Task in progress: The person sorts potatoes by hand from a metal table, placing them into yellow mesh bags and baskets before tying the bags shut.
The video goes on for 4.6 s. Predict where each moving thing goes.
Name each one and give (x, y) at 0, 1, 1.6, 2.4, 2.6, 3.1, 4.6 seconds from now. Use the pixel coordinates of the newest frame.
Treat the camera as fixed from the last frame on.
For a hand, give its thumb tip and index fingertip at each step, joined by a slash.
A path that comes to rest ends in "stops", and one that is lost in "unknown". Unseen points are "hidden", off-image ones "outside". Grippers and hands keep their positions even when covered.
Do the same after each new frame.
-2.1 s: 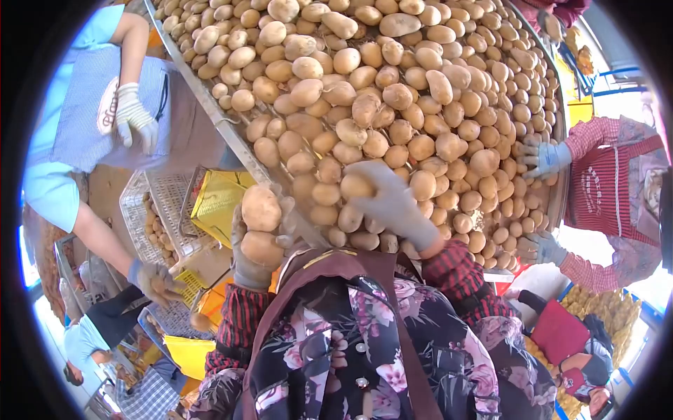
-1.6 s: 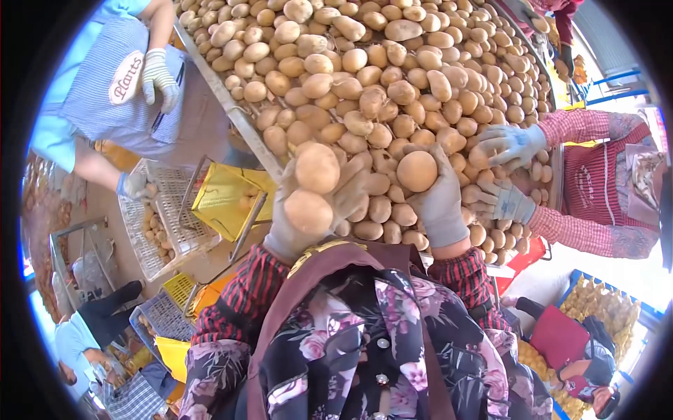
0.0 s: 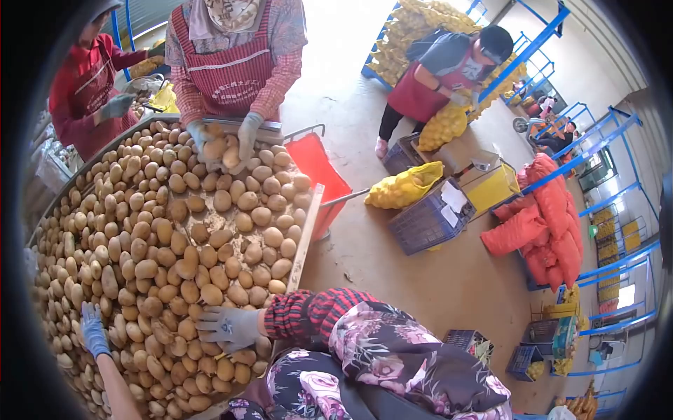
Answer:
round potato: hidden hidden hidden (183, 357) (144, 345) (156, 350) hidden
oval potato: hidden hidden hidden (114, 255) (122, 297) (138, 334) hidden
left hand: (90, 316)/(84, 300) (201, 328)/(178, 322) (154, 272)/(135, 268) (167, 363)/(164, 346) (126, 340)/(126, 315) (135, 351)/(132, 321) outside
right hand: (229, 352)/(206, 338) (192, 264)/(183, 243) (146, 236)/(129, 233) (116, 265)/(111, 248) (111, 288)/(118, 290) (129, 262)/(118, 252) (215, 374)/(204, 371)

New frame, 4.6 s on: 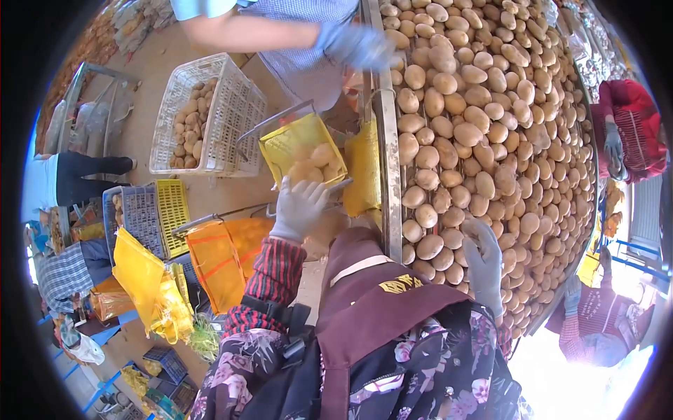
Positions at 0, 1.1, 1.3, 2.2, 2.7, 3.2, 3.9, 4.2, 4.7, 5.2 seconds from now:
large oval potato: hidden (532, 101) (538, 101) (442, 174) hidden hidden hidden hidden hidden hidden
long potato: hidden (541, 138) (549, 157) (524, 242) (424, 225) hidden hidden hidden hidden hidden
oval potato: hidden hidden hidden hidden hidden hidden (550, 160) (569, 180) (491, 207) (508, 223)
left hand: (300, 190)/(313, 178) (536, 108)/(536, 97) (540, 85)/(541, 96) (432, 137)/(469, 165) (341, 184)/(370, 194) (214, 147)/(229, 137) (532, 192)/(532, 191) (546, 176)/(544, 173) (493, 179)/(501, 195) (522, 195)/(532, 208)
right hand: (463, 241)/(466, 224) (542, 148)/(550, 139) (551, 166)/(553, 156) (509, 249)/(534, 224) (465, 230)/(443, 206) (452, 237)/(454, 221) (549, 163)/(560, 152) (564, 184)/(570, 169) (555, 216)/(563, 211) (567, 225)/(560, 213)

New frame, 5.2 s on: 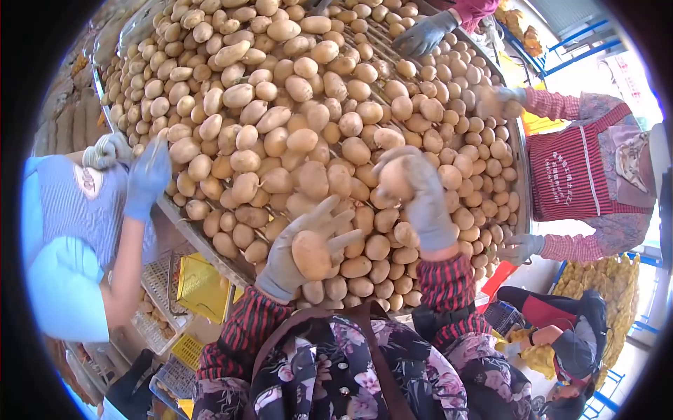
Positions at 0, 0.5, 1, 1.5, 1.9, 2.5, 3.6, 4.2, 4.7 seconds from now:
oval potato: (311, 254) (285, 266) (252, 340) (198, 331) hidden hidden hidden hidden hidden
round potato: (396, 178) (298, 227) (241, 310) (182, 315) hidden hidden hidden hidden hidden
round potato: hidden (386, 177) (311, 270) (196, 314) hidden hidden hidden hidden hidden
round potato: hidden hidden hidden hidden hidden (244, 159) (234, 264) (198, 259) (197, 258)
round potato: hidden hidden hidden hidden hidden (282, 147) (228, 228) (201, 231) (200, 229)
oval potato: hidden hidden hidden hidden hidden hidden hidden (245, 115) (219, 145)
left hand: (306, 209)/(338, 198) (259, 231)/(289, 220) (226, 323)/(247, 286) (170, 324)/(179, 306) (185, 287)/(194, 278) (254, 166)/(239, 148) (220, 236)/(239, 219) (179, 231)/(210, 216) (178, 229)/(208, 213)
right hand: (405, 166)/(387, 157) (391, 181)/(390, 153) (294, 274)/(286, 252) (288, 263)/(277, 258) (282, 263)/(279, 249) (283, 144)/(287, 126) (244, 237)/(231, 206) (242, 125)/(241, 111) (220, 120)/(207, 126)

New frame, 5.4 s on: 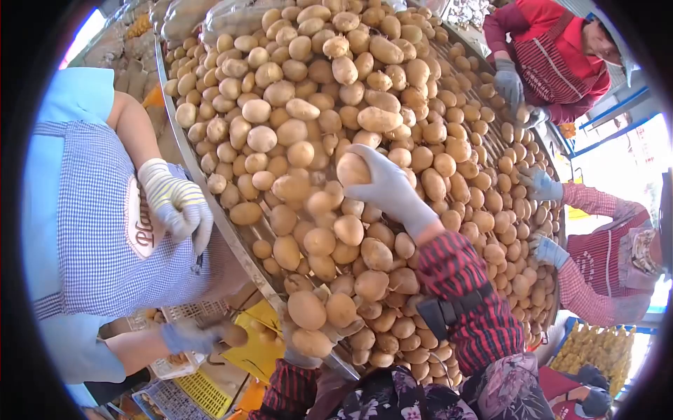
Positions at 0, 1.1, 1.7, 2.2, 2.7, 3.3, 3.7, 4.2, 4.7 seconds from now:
large oval potato: (353, 170) (387, 369) hidden hidden hidden hidden hidden hidden hidden
left hand: (271, 298)/(316, 285) (242, 375)/(255, 366) (438, 375)/(441, 366) (449, 386)/(451, 381) (456, 381)/(456, 375) (346, 384)/(345, 376) (315, 410)/(317, 401) (260, 358)/(260, 353) (252, 394)/(254, 387)
right hand: (354, 190)/(349, 148) (397, 358)/(368, 344) (438, 393)/(445, 379) (404, 405)/(414, 398) (445, 411)/(448, 404) (455, 415)/(454, 411) (398, 412)/(395, 403) (384, 390)/(379, 379) outside/(293, 411)

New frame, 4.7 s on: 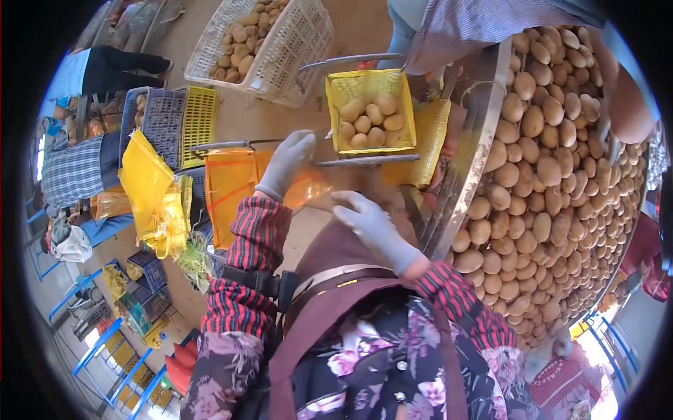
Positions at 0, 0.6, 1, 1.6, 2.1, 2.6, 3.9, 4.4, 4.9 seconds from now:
yellow mesh bag of potatoes: (369, 112) (374, 119) (362, 120) (339, 116) (342, 114) (347, 117) (323, 160) (322, 216) (320, 302)
metal bag stand: (363, 115) (366, 129) (339, 123) (357, 147) (352, 121) (334, 72) (378, 125) stops
left hand: (310, 137)/(315, 135) (352, 118)/(343, 117) (343, 134)/(343, 132) (337, 126)/(341, 125) (343, 131)/(349, 128) (346, 141)/(351, 136) (314, 208)/(317, 199) (324, 262)/(325, 252) (329, 346)/(325, 338)
right hand: (334, 210)/(333, 195) (305, 184)/(307, 176) (294, 199)/(303, 215) (303, 88)/(315, 96) (291, 54)/(299, 62) (253, 49)/(260, 46) (312, 136)/(312, 137) (299, 197)/(301, 192) (300, 297)/(305, 296)

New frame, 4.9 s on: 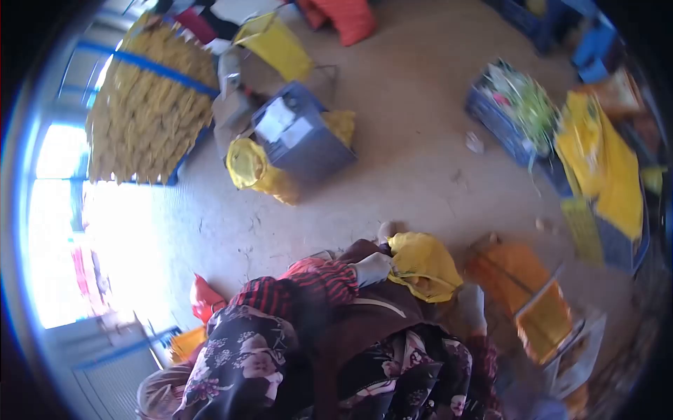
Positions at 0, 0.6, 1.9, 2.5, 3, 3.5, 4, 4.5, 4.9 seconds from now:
yellow mesh bag of potatoes: (423, 266) (307, 206) (172, 150) (199, 116) (195, 117) (192, 114) (192, 114) hidden hidden
left hand: (388, 270)/(399, 272) (238, 253)/(239, 247) (116, 140)/(119, 136) (158, 97)/(162, 95) (158, 103)/(165, 98) (176, 164)/(178, 165) (207, 196)/(215, 195) (285, 215)/(300, 213) (359, 343)/(368, 347)
right hand: (458, 294)/(453, 296) (285, 196)/(288, 199) (134, 156)/(133, 160) (152, 122)/(150, 124) (154, 130)/(155, 128) (189, 203)/(197, 202) (207, 259)/(216, 262) (268, 288)/(276, 292) (297, 377)/(301, 385)

